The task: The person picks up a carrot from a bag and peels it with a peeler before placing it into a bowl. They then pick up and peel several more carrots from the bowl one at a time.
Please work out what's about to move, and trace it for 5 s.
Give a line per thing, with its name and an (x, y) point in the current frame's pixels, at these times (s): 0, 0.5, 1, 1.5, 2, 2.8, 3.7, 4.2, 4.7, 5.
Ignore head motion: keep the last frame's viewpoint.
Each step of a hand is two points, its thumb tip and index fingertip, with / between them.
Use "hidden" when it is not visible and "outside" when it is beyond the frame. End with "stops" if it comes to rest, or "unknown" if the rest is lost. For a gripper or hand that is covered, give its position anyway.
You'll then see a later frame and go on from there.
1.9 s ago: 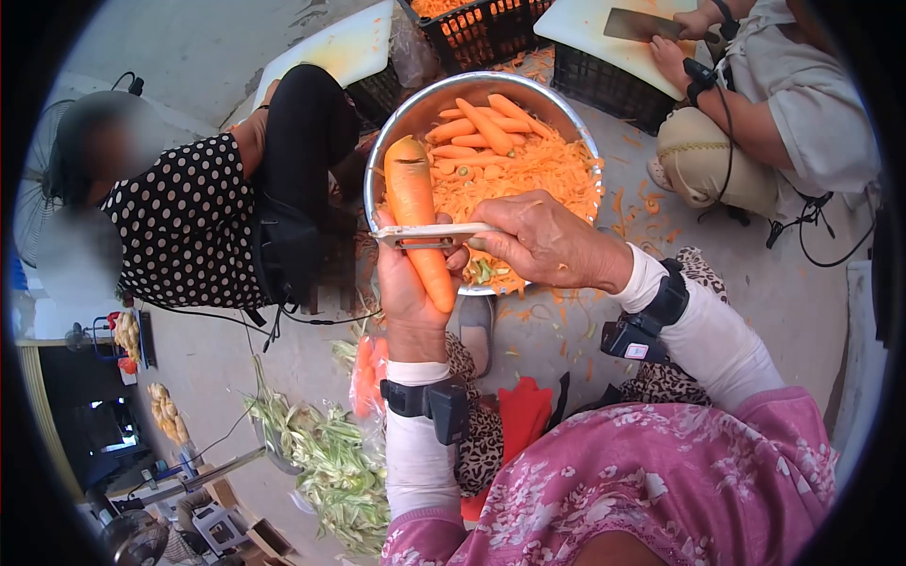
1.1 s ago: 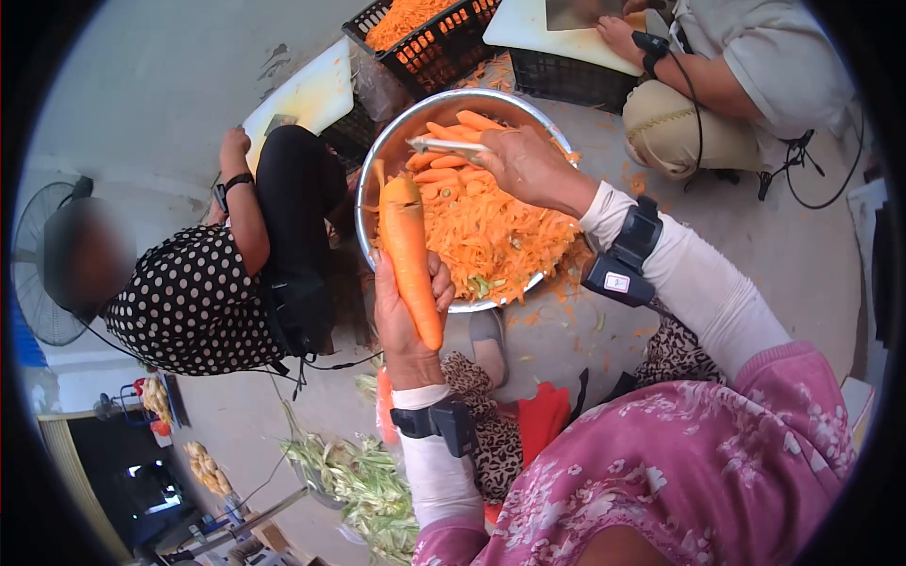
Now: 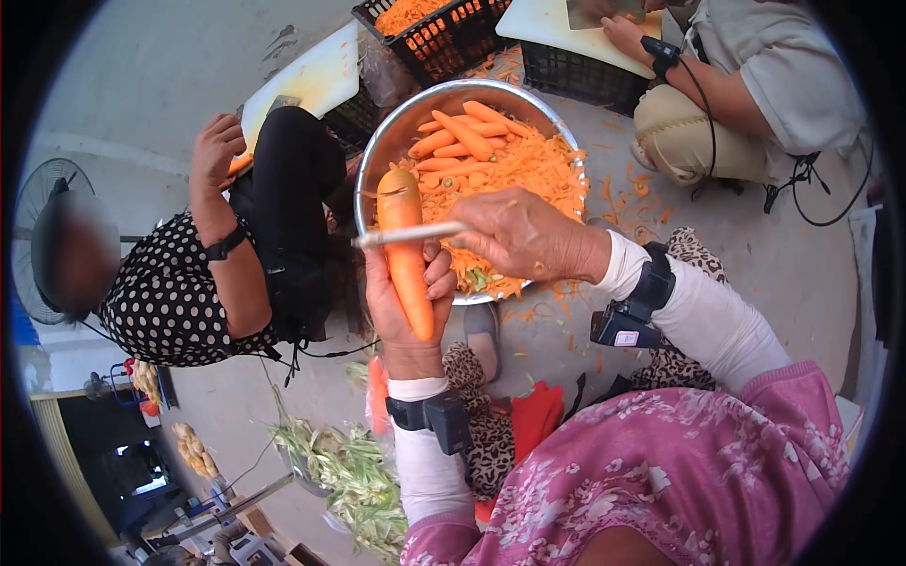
beige vegetable peeler: (422, 232) (427, 184) (446, 152) (424, 196) (428, 235) (449, 156) (441, 163) (414, 213) (423, 191) (417, 261)
right hand: (464, 237)/(467, 222) (461, 194)/(466, 182) (476, 169)/(478, 168) (463, 213)/(470, 199) (468, 240)/(463, 224) (473, 176)/(481, 177) (463, 203)/(460, 186) (444, 237)/(436, 220) (454, 206)/(460, 194) (453, 264)/(458, 252)

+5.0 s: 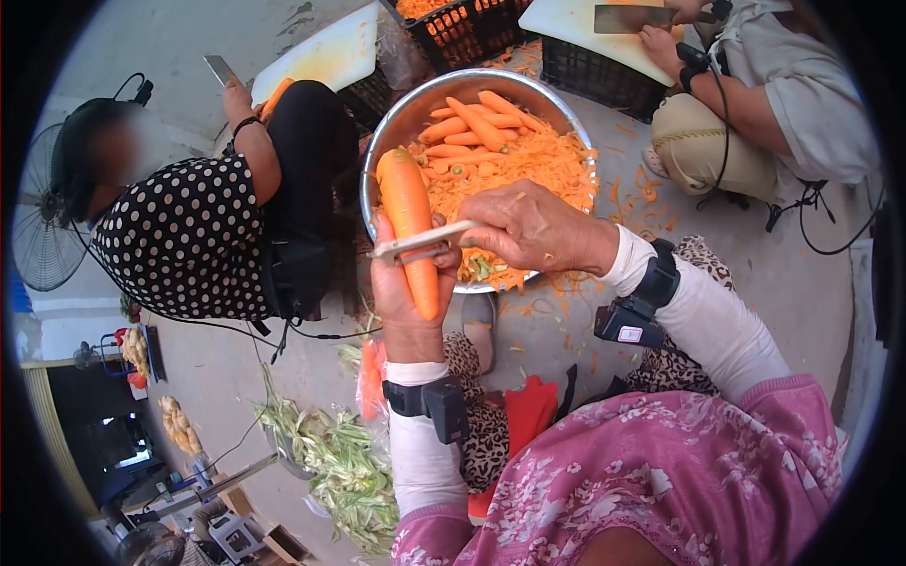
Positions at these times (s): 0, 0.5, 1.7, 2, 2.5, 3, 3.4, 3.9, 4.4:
large carrot: (411, 229) (430, 227) (410, 231) (412, 228) (413, 232) (430, 227) (414, 230) (444, 228) (420, 232)
beige vegetable peeler: (432, 238) (473, 116) (462, 157) (465, 138) (446, 243) (476, 111) (448, 239) (473, 143) (460, 185)
left hand: (374, 216)/(417, 206) (394, 208)/(444, 204) (374, 213)/(422, 198) (380, 210)/(420, 198) (381, 218)/(417, 207) (390, 207)/(446, 205) (378, 216)/(425, 203) (411, 207)/(455, 200) (385, 214)/(429, 201)
right hand: (468, 243)/(474, 232) (496, 140)/(498, 136) (489, 177)/(490, 168) (495, 160)/(499, 155) (477, 250)/(481, 235) (491, 132)/(501, 133) (480, 246)/(486, 230) (498, 157)/(501, 151) (494, 203)/(490, 191)

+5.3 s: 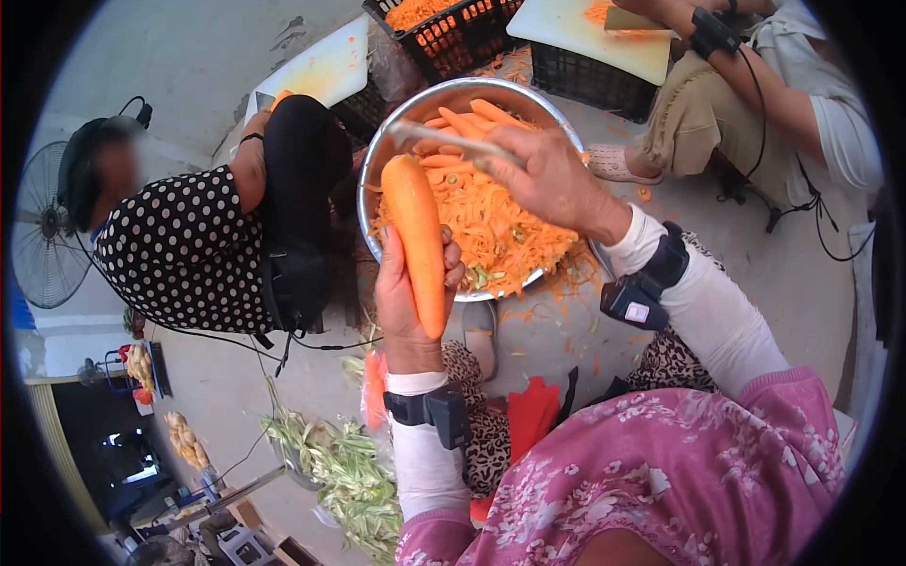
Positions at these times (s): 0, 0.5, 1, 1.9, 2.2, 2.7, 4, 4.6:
large carrot: (419, 242) (416, 239) (410, 241) (423, 240) (444, 243) (433, 235) (425, 245) (437, 250)
beige vegetable peeler: (457, 143) (455, 157) (436, 253) (435, 243) (486, 132) (442, 209) (444, 230) (460, 189)
left hand: (379, 227)/(431, 217) (380, 220)/(424, 210) (375, 222)/(419, 207) (385, 226)/(433, 216) (401, 230)/(454, 221) (419, 229)/(434, 204) (380, 233)/(438, 216) (443, 249)/(429, 209)
right hand: (486, 166)/(488, 160) (491, 182)/(498, 170) (481, 253)/(477, 238) (483, 247)/(479, 231) (512, 140)/(516, 140) (491, 219)/(486, 199) (490, 236)/(488, 219) (473, 226)/(476, 212)

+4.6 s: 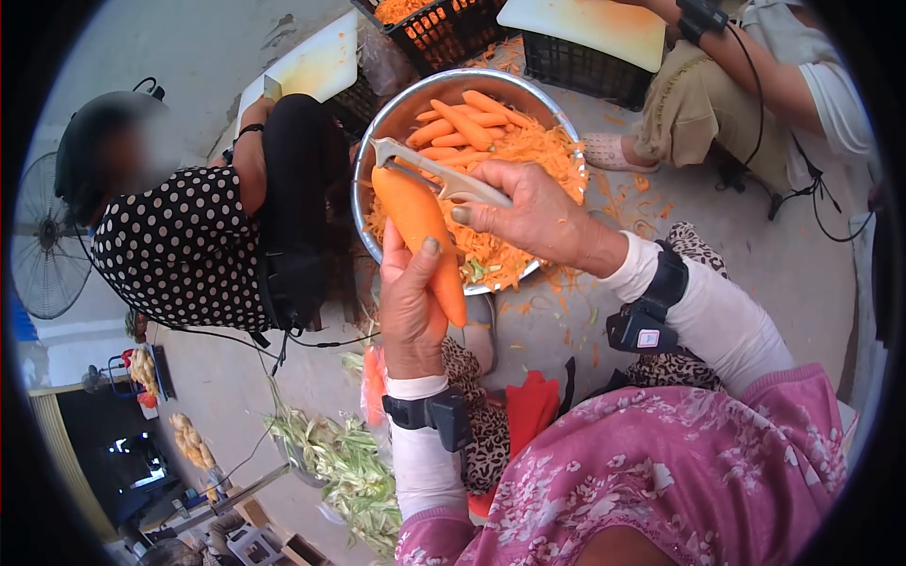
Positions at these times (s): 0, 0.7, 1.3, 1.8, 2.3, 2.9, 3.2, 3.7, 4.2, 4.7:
large carrot: (423, 239) (420, 216) (402, 222) (423, 222) (422, 245) (433, 238) (440, 235) (427, 238) (438, 231) (435, 239)
beige vegetable peeler: (444, 175) (452, 129) (406, 207) (455, 123) (424, 204) (440, 184) (474, 124) (431, 200) (456, 136) (467, 134)
left hand: (429, 237)/(415, 198) (427, 219)/(418, 186) (357, 214)/(400, 190) (381, 211)/(432, 196) (375, 231)/(433, 208) (442, 238)/(440, 202) (464, 252)/(440, 194) (419, 239)/(430, 202) (471, 239)/(442, 190) (472, 243)/(435, 195)
right hand: (458, 213)/(463, 199) (458, 165)/(454, 160) (448, 215)/(450, 200) (483, 135)/(480, 121) (475, 209)/(471, 189) (483, 195)/(478, 175) (504, 142)/(500, 127) (475, 205)/(472, 184) (493, 159)/(491, 144) (507, 155)/(499, 144)

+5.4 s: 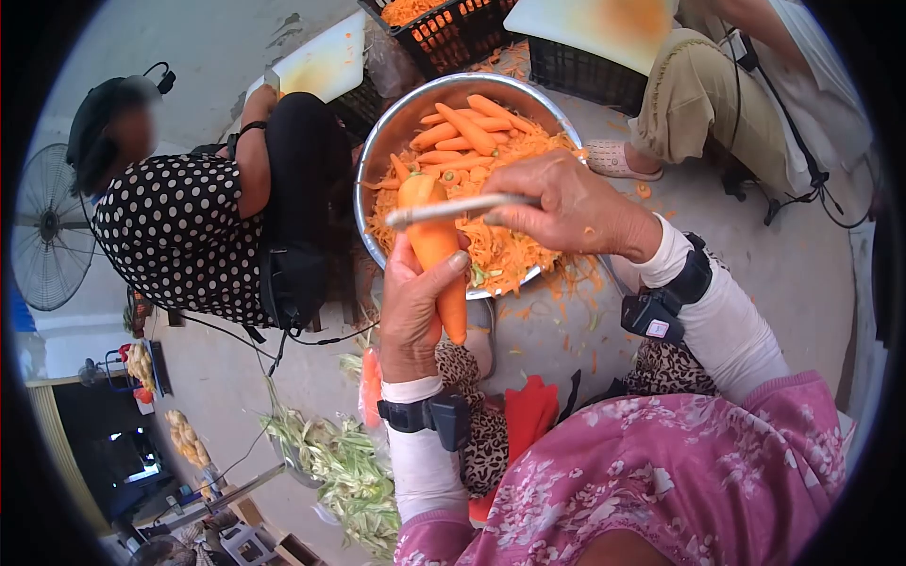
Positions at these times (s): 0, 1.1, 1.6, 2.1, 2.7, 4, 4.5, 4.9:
large carrot: (436, 255) (435, 240) (435, 234) (432, 238) (439, 241) (440, 261) (433, 253) (436, 268)
beige vegetable peeler: (460, 207) (465, 157) (488, 136) (470, 176) (470, 172) (455, 199) (479, 154) (456, 174)
left hand: (466, 257)/(442, 215) (466, 241)/(425, 184) (453, 243)/(415, 199) (461, 248)/(420, 209) (457, 249)/(426, 217) (468, 249)/(447, 222) (455, 254)/(420, 207) (431, 265)/(433, 224)
right hand: (500, 210)/(495, 195) (508, 172)/(505, 159) (522, 160)/(524, 148) (504, 190)/(510, 183) (506, 191)/(503, 178) (491, 216)/(490, 200) (515, 171)/(492, 157) (497, 196)/(497, 184)

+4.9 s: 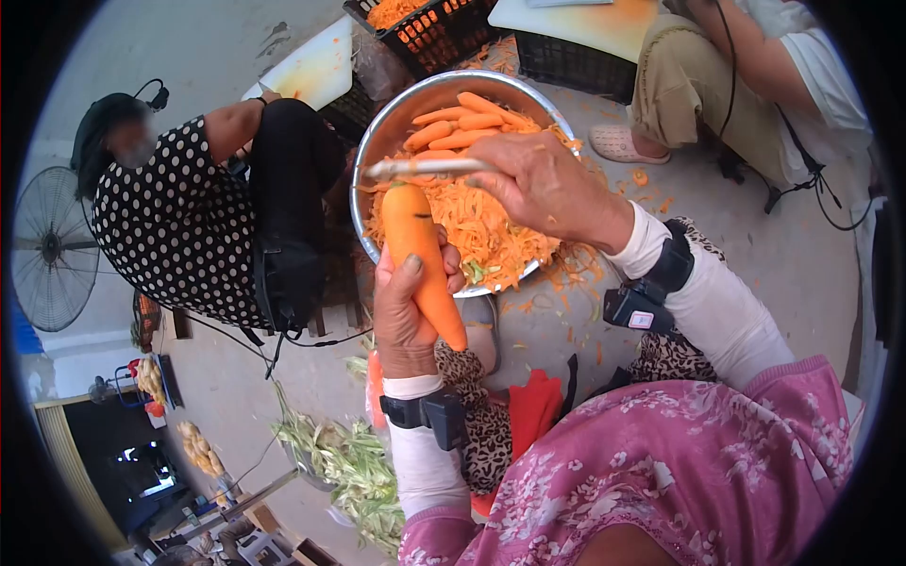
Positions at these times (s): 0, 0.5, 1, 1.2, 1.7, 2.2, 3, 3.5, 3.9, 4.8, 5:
large carrot: (422, 262) (414, 257) (412, 272) (412, 272) (412, 270) (415, 270) (411, 276) (404, 272) (410, 283) (395, 265) (383, 246)
beige vegetable peeler: (436, 167) (418, 209) (424, 192) (421, 184) (424, 179) (448, 141) (430, 175) (447, 148) (451, 149) (446, 137) (436, 185)
left hand: (415, 259)/(419, 218) (366, 234)/(411, 206) (352, 241)/(408, 206) (357, 242)/(412, 202) (355, 239)/(413, 203) (360, 240)/(413, 193) (354, 233)/(420, 192) (343, 233)/(412, 181) (352, 237)/(428, 188) (338, 228)/(394, 179) (313, 230)/(352, 196)
right hand: (479, 186)/(478, 175) (467, 215)/(460, 195) (467, 209)/(462, 190) (467, 199)/(466, 182) (465, 204)/(465, 185) (483, 165)/(481, 155) (473, 195)/(466, 179) (486, 168)/(479, 161) (472, 168)/(481, 161) (465, 173)/(464, 168) (448, 210)/(454, 221)

